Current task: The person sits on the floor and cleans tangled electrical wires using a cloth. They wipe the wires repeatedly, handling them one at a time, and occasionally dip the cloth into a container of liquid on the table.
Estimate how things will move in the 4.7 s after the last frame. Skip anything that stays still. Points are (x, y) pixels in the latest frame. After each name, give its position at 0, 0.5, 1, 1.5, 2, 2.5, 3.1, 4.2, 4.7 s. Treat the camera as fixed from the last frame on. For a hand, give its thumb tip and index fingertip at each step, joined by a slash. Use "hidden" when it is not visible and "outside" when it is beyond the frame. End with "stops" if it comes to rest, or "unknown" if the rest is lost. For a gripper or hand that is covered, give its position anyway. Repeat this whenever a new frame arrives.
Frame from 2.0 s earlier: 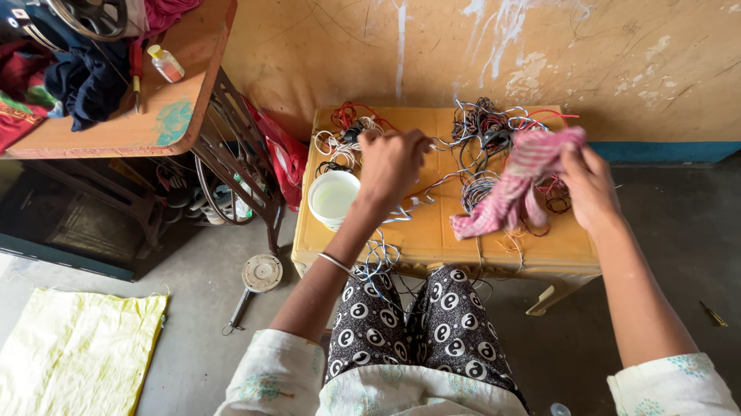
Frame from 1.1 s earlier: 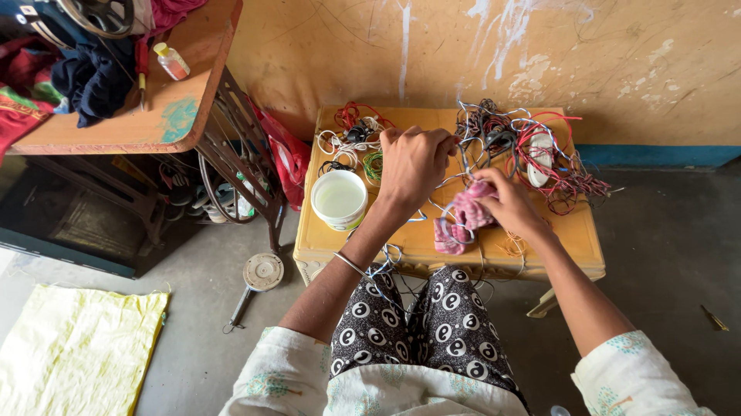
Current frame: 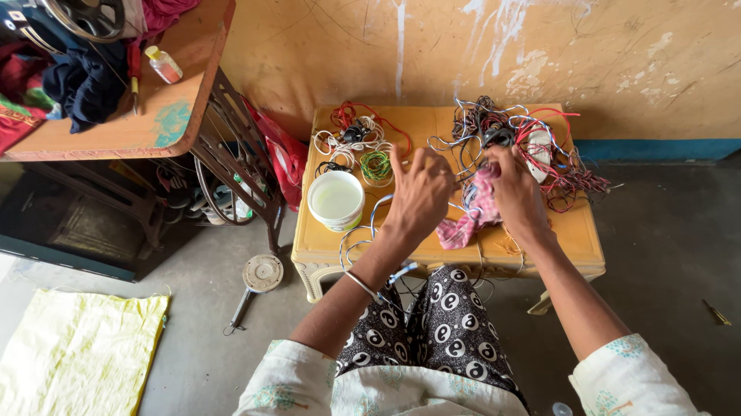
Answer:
pink checked cloth: (477, 208) (476, 207) (463, 211) (463, 216) (464, 214) (461, 217) (474, 212) (478, 211) (468, 212)
blue and white twisted wire: (456, 201) (463, 184) (441, 238) (429, 256) (433, 258) (371, 245) (366, 248) stops
left hand: (452, 185)/(450, 186) (460, 194)/(449, 204) (448, 196)/(444, 206) (456, 206)/(441, 196) (444, 209)/(434, 217) (435, 209)/(437, 210) (445, 224)/(442, 227) (453, 220)/(438, 226) (440, 211)/(439, 213)
right hand: (496, 170)/(492, 154) (489, 171)/(483, 155) (464, 179)/(463, 163) (470, 178)/(462, 158) (467, 181)/(466, 172) (458, 195)/(458, 185) (476, 188)/(481, 179) (484, 184)/(485, 173) (477, 187)/(477, 174)

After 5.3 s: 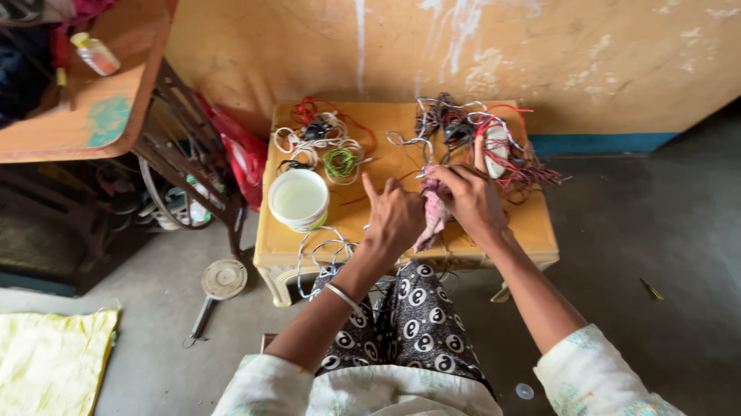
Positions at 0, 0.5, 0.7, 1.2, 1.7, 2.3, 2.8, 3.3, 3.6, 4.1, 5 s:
left hand: (417, 205)/(413, 213) (417, 188)/(416, 196) (418, 192)/(417, 199) (411, 198)/(411, 207) (424, 200)/(413, 169) (416, 207)/(416, 217) (421, 207)/(418, 219) (420, 207)/(413, 220) (429, 204)/(404, 179) (422, 212)/(412, 226) (415, 210)/(424, 209)

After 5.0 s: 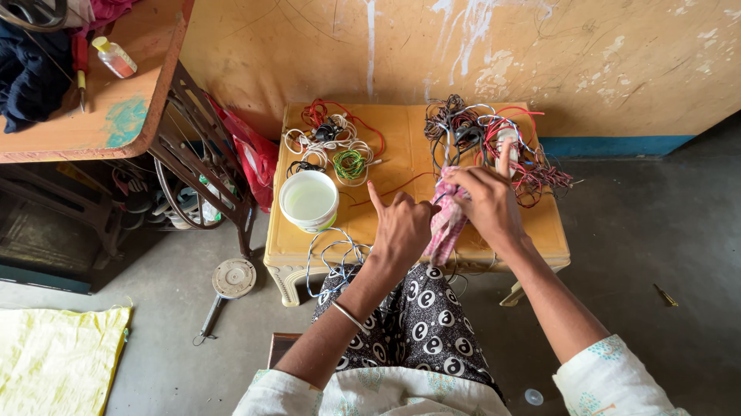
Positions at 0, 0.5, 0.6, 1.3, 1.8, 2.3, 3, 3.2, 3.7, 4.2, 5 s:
left hand: (425, 210)/(433, 209) (423, 211)/(426, 215) (421, 216)/(422, 224) (419, 203)/(417, 205) (418, 201)/(407, 210) (427, 205)/(436, 205) (441, 203)/(424, 209) (443, 206)/(425, 193) (436, 200)/(421, 211) (439, 199)/(425, 211) (427, 204)/(425, 212)
right hand: (450, 191)/(448, 179) (449, 193)/(448, 179) (460, 189)/(460, 175) (464, 184)/(462, 172) (448, 185)/(452, 176) (448, 190)/(448, 181) (455, 184)/(456, 176) (450, 186)/(454, 176) (447, 186)/(450, 179) (451, 182)/(453, 175) (444, 185)/(447, 178)

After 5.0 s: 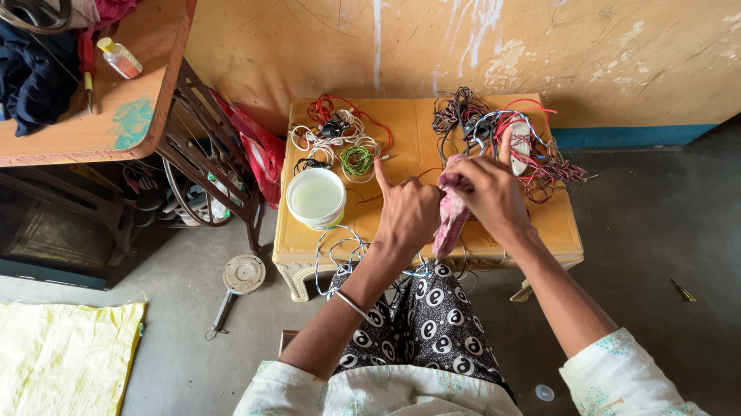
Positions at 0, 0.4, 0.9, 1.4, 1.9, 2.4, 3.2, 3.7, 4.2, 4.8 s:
left hand: (433, 202)/(430, 210) (429, 203)/(428, 211) (430, 207)/(427, 216) (434, 205)/(431, 212) (434, 201)/(423, 209) (441, 200)/(430, 195) (450, 205)/(422, 205) (437, 203)/(415, 177) (442, 212)/(438, 204) (432, 197)/(418, 208)

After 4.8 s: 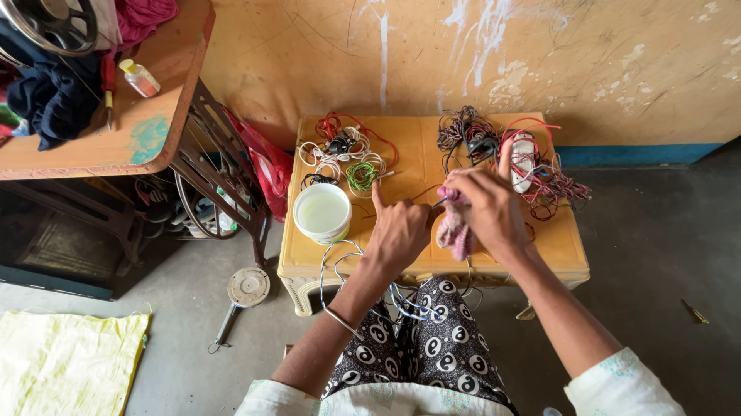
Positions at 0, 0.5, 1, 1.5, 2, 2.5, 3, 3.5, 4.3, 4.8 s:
pink checked cloth: (454, 220) (453, 226) (454, 224) (458, 228) (466, 228) (458, 226) (447, 232) (456, 231) (460, 224) (467, 206)
blue and white twisted wire: (345, 262) (346, 262) (345, 262) (348, 262) (402, 294) (393, 290) (390, 290) (350, 261) stops
left hand: (437, 213)/(424, 223) (442, 211)/(429, 220) (440, 214)/(431, 218) (441, 214)/(434, 218) (455, 225)/(438, 208) (435, 222)/(419, 220) (436, 216)/(424, 195) (449, 216)/(439, 192) (444, 194)/(437, 205) (442, 193)/(439, 201)
right hand: (451, 198)/(452, 190) (453, 198)/(456, 191) (455, 194)/(459, 187) (460, 198)/(463, 190) (461, 202)/(462, 192) (459, 198)/(464, 192) (454, 199)/(458, 190) (457, 206)/(455, 192) (466, 187)/(467, 166) (503, 156)/(492, 158)

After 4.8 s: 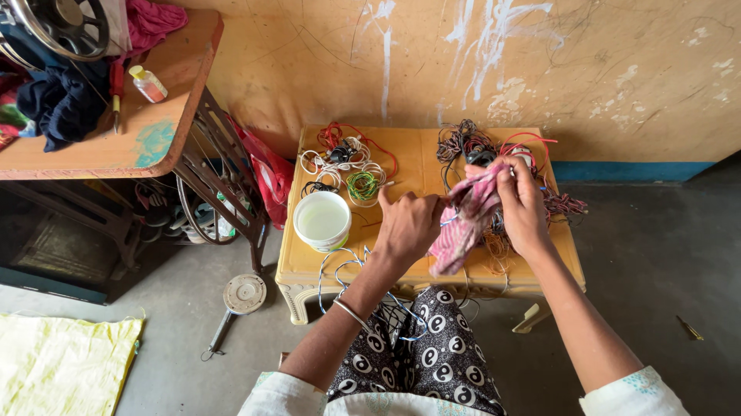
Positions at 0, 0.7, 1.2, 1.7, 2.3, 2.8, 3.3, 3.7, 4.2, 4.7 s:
pink checked cloth: (465, 215) (438, 247) (458, 227) (452, 224) (457, 229) (455, 225) (449, 226) (452, 233) (448, 231) (473, 213)
blue and white twisted wire: (350, 270) (401, 292) (396, 294) (395, 295) (389, 298) (388, 300) (384, 306) (386, 311) (392, 307) (397, 291)
left hand: (441, 202)/(438, 210) (437, 194)/(429, 203) (432, 201)/(423, 201) (431, 212)/(423, 216) (434, 215)/(422, 202) (431, 215)/(418, 189) (431, 207)/(429, 201) (435, 219)/(421, 198) (425, 226)/(421, 229) (415, 197)/(421, 204)
right hand: (501, 168)/(490, 169) (441, 212)/(441, 191) (456, 199)/(452, 170) (475, 192)/(460, 160) (467, 196)/(454, 170) (460, 197)/(455, 167) (463, 199)/(451, 171) (465, 207)/(450, 180) (456, 210)/(452, 179) (510, 176)/(510, 171)

